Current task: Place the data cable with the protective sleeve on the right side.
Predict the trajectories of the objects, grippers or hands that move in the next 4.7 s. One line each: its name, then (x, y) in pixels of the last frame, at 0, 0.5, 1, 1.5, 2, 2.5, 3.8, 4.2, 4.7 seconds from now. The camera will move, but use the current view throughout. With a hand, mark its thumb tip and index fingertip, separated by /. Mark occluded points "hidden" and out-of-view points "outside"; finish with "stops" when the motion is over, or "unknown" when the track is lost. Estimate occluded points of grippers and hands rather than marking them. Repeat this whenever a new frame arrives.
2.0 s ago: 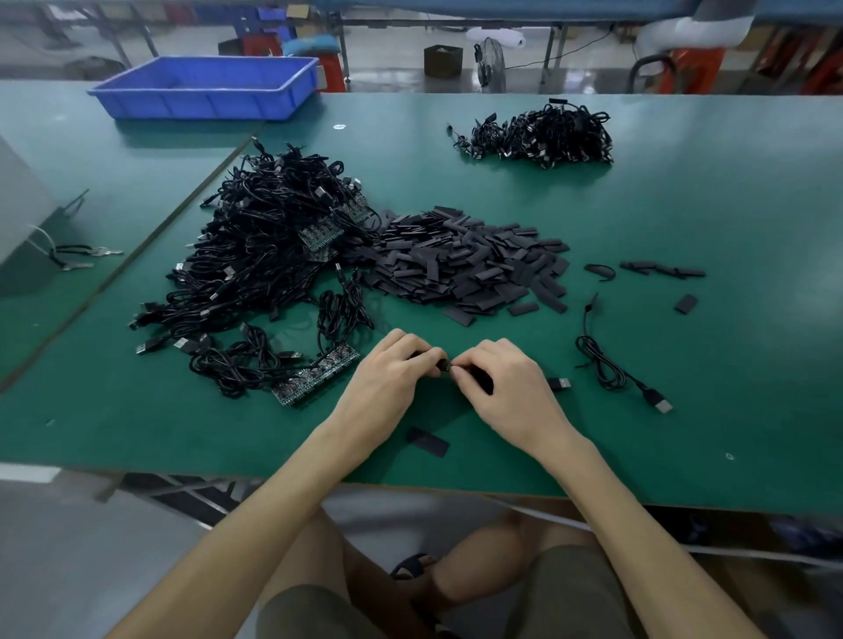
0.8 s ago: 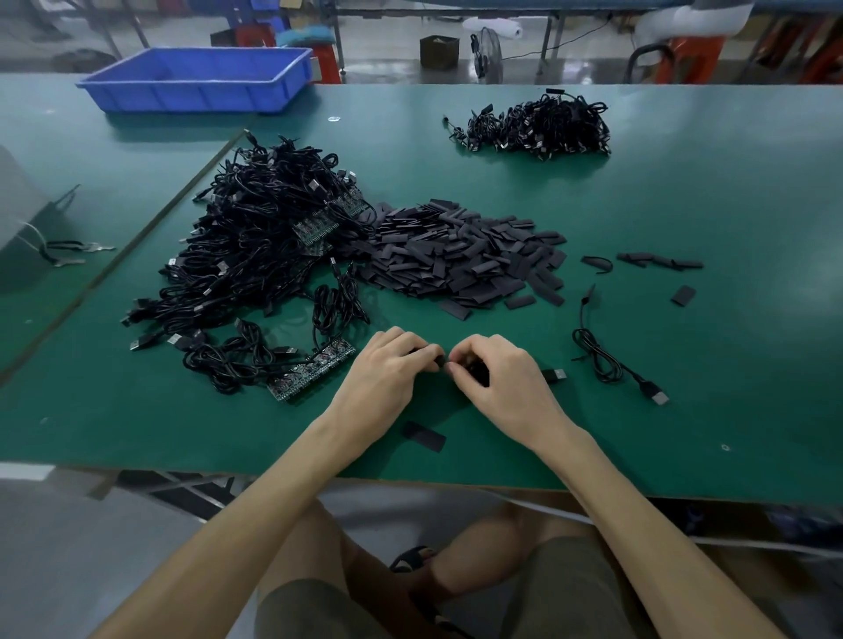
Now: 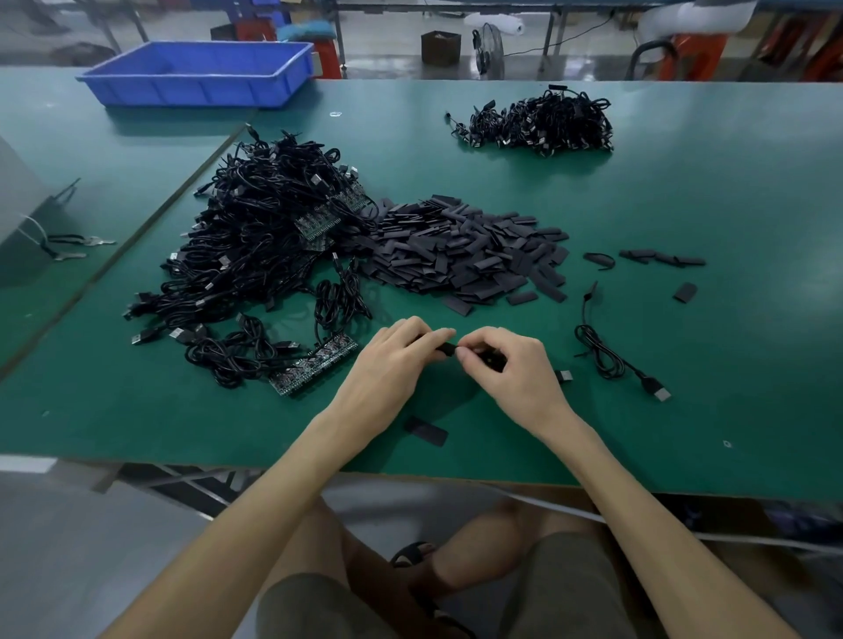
black bundled USB cable: (493, 358) (496, 357) (497, 359) (490, 361) (490, 366) (492, 364) (493, 365) (529, 351) (631, 360)
flat black protective sleeve: (445, 349) (445, 351) (448, 351) (444, 349) (444, 353) (445, 352) (442, 348) (494, 309) hidden
left hand: (431, 356)/(445, 331) (435, 355)/(442, 344) (440, 356)/(449, 339) (437, 354)/(437, 344) (437, 356)/(437, 348) (444, 356)/(445, 343) (428, 340)/(426, 343) (422, 331)/(426, 334) (417, 333)/(424, 336)
right hand: (461, 352)/(458, 351) (457, 355)/(458, 361) (459, 353)/(457, 360) (458, 357)/(455, 350) (459, 365)/(461, 362) (458, 359)/(461, 353) (456, 353)/(458, 360) (494, 316)/(494, 301) (566, 300)/(590, 283)

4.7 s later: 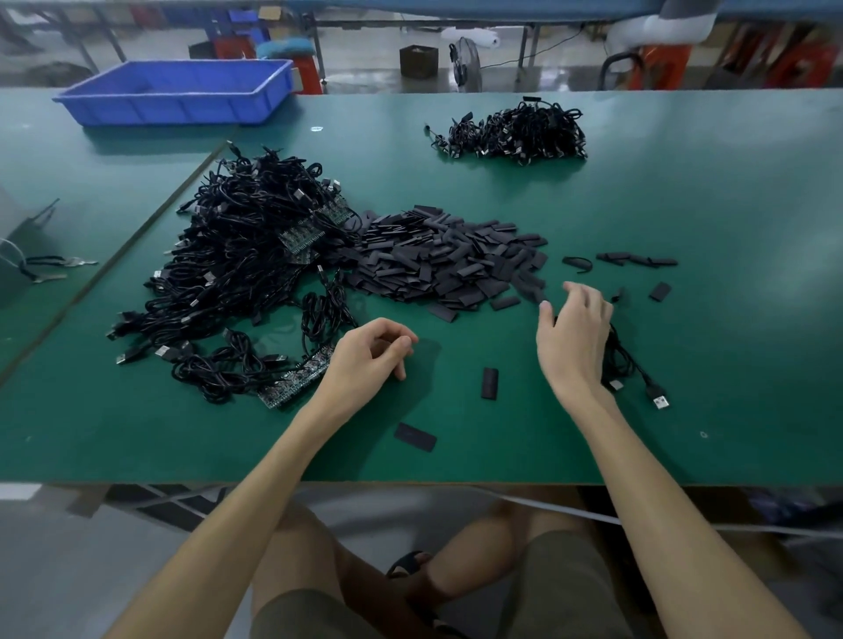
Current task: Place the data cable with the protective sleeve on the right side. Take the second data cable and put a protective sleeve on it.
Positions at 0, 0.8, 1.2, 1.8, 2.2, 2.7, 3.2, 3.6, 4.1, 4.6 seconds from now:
black bundled USB cable: hidden hidden hidden (366, 322) (369, 325) (372, 307) (428, 312) (461, 314) (487, 343) (468, 379)
flat black protective sleeve: (415, 436) (415, 436) (415, 436) (415, 436) (415, 436) (415, 436) (415, 436) (421, 437) (422, 367) (426, 342)
green circuit board strip with attached cables: (298, 378) (298, 378) (299, 376) (353, 377) (348, 371) (334, 361) (290, 366) (285, 376) stops
left hand: (405, 340)/(412, 343) (407, 346)/(414, 350) (342, 360)/(322, 335) (355, 353)/(359, 358) (363, 360)/(359, 357) (353, 346)/(346, 350) (325, 353)/(313, 343) (427, 437)/(422, 417) (415, 359)/(414, 366) (421, 334)/(426, 335)
right hand: (548, 302)/(571, 285) (546, 319)/(556, 303) (479, 349)/(478, 321) (374, 374)/(369, 349) (373, 370)/(373, 364) (391, 343)/(393, 340) (463, 299)/(454, 284) (507, 295)/(501, 271) (533, 293)/(528, 291) (494, 311)/(485, 318)

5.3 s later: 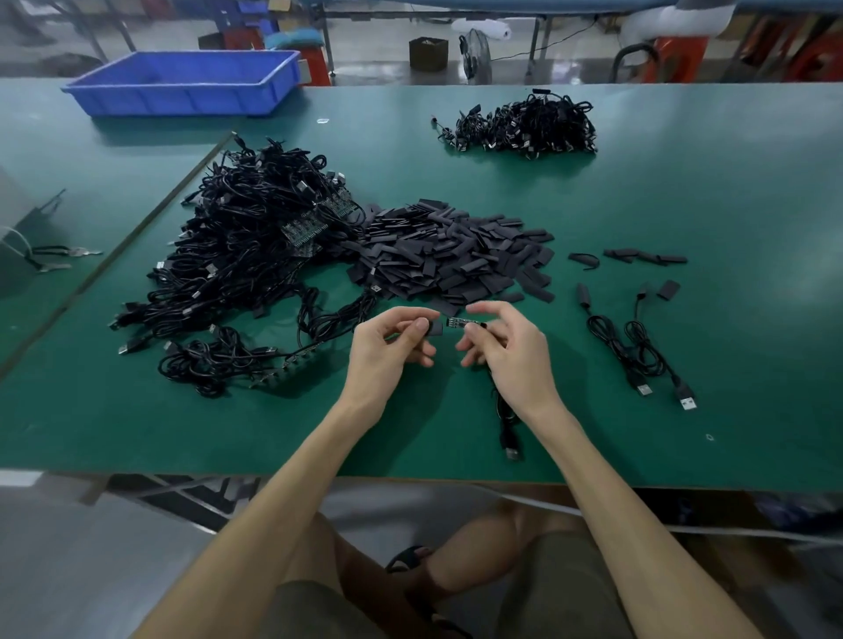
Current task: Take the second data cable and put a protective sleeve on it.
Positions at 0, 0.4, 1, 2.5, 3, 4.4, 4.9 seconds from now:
black bundled USB cable: (504, 406) (506, 407) (498, 407) (501, 407) (503, 408) (493, 406) (488, 404)
flat black protective sleeve: (431, 325) (424, 327) (417, 326) (426, 338) (435, 342) stops
left hand: (423, 328)/(433, 320) (415, 331)/(425, 316) (408, 323)/(419, 320) (422, 343)/(430, 324) (432, 352)/(435, 336) stops
right hand: (472, 326)/(468, 316) (470, 326)/(463, 331) (461, 326)/(453, 337) (456, 334)/(453, 342) (454, 336)/(446, 345) (451, 350)/(448, 345) (448, 345)/(448, 349)

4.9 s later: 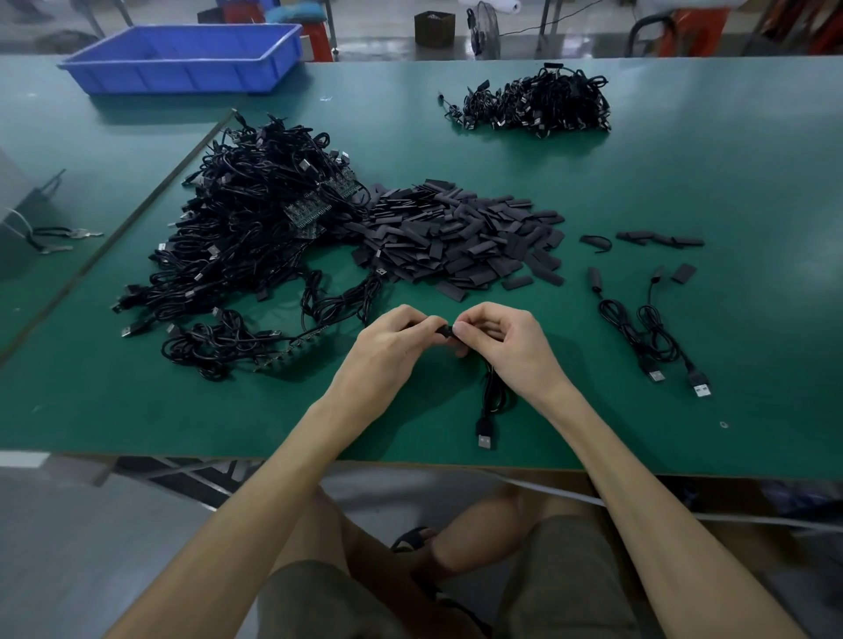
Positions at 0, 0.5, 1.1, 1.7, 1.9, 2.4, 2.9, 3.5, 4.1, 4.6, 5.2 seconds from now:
left hand: (435, 340)/(441, 324) (438, 344)/(447, 331) (436, 345)/(446, 336) (438, 342)/(444, 347) (434, 341)/(444, 352) (436, 339)/(428, 342) (440, 335)/(447, 326) (428, 333)/(442, 322) (428, 329)/(441, 321) (437, 335)/(445, 328) (432, 326)/(440, 312)

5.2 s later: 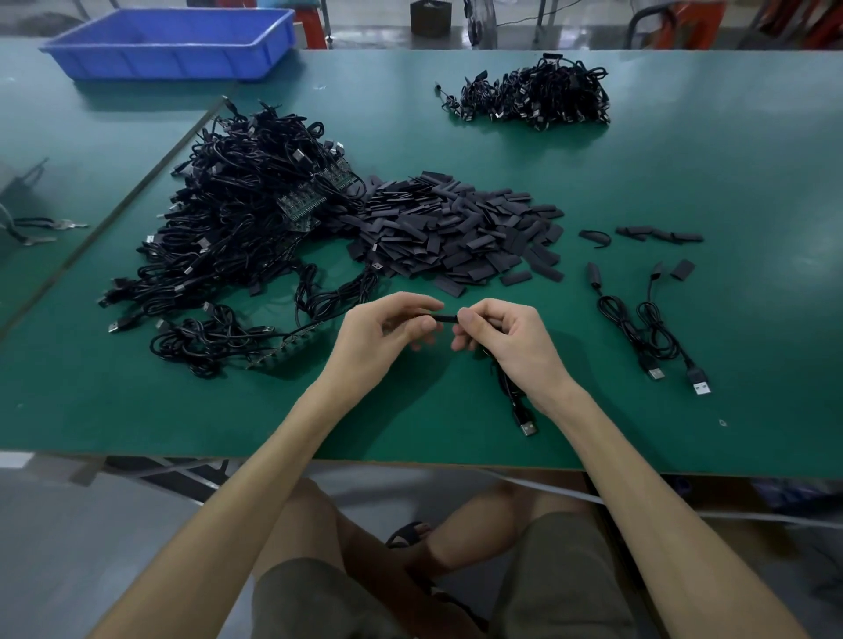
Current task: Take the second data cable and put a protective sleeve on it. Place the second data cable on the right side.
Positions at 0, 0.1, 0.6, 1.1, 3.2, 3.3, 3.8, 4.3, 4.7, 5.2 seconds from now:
black bundled USB cable: (508, 382) (508, 380) (511, 381) (476, 368) (630, 315) stops
flat black protective sleeve: (444, 319) (442, 313) (441, 316) (425, 297) (608, 266) stops
black bundled USB cable: hidden hidden hidden hidden hidden hidden hidden (440, 294) (449, 298) (459, 295)
green circuit board strip with attached cables: (279, 349) (279, 349) (279, 349) (279, 349) (279, 349) (279, 349) (288, 349) (420, 357) (430, 359) (398, 333)
left hand: (429, 322)/(438, 307) (422, 320)/(431, 306) (419, 313)/(428, 314) (403, 290)/(411, 295) (507, 265)/(532, 260) (429, 269)/(442, 270) (324, 332)/(303, 312) (440, 333)/(433, 338) (446, 332)/(444, 339) (412, 320)/(399, 318)
right hand: (459, 314)/(454, 330) (463, 309)/(457, 327) (462, 309)/(458, 330) (452, 322)/(452, 316) (471, 324)/(464, 317) (469, 325)/(462, 319) (466, 324)/(459, 322) (445, 338)/(454, 333) (451, 338)/(464, 339) (497, 299)/(500, 302)

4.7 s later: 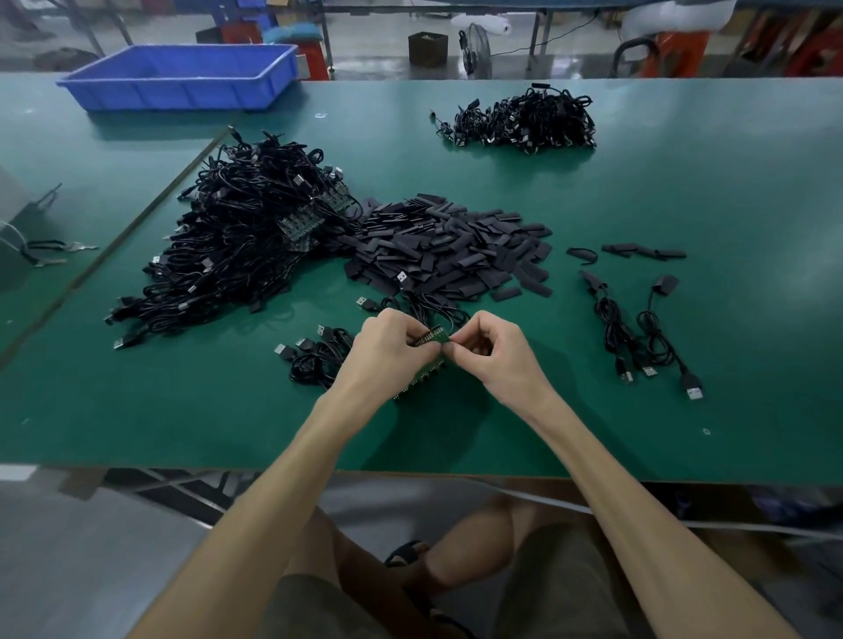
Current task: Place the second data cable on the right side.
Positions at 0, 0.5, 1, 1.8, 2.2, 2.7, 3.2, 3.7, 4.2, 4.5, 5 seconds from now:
black bundled USB cable: (440, 311) (450, 308) (449, 333) (506, 327) (536, 343) (537, 345) (542, 344) (538, 342) (492, 355) (487, 363) (492, 363)
flat black protective sleeve: hidden (505, 377) (505, 377) (505, 377) (513, 380) (513, 387) (513, 391) (467, 328) (442, 321) (449, 328) (445, 333)
green circuit board strip with attached cables: (421, 369) (391, 344) (357, 331) (301, 341) stops
left hand: (438, 343)/(436, 351) (405, 333)/(393, 331) (368, 321)/(361, 324) (424, 332)/(426, 316) (510, 387)/(513, 360) (523, 401)/(514, 374) (524, 397)/(509, 379) (453, 327)/(443, 325) (438, 328)/(433, 320) (450, 337)/(451, 327) (455, 339)/(461, 336)
right hand: (443, 349)/(455, 350) (486, 312)/(489, 314) (485, 313)/(487, 314) (529, 300)/(515, 299) (534, 301)/(533, 318) (532, 301)/(532, 322) (538, 299)/(535, 320) (534, 297)/(525, 306) (477, 311)/(471, 311) (461, 321)/(455, 318) (470, 318)/(461, 313)

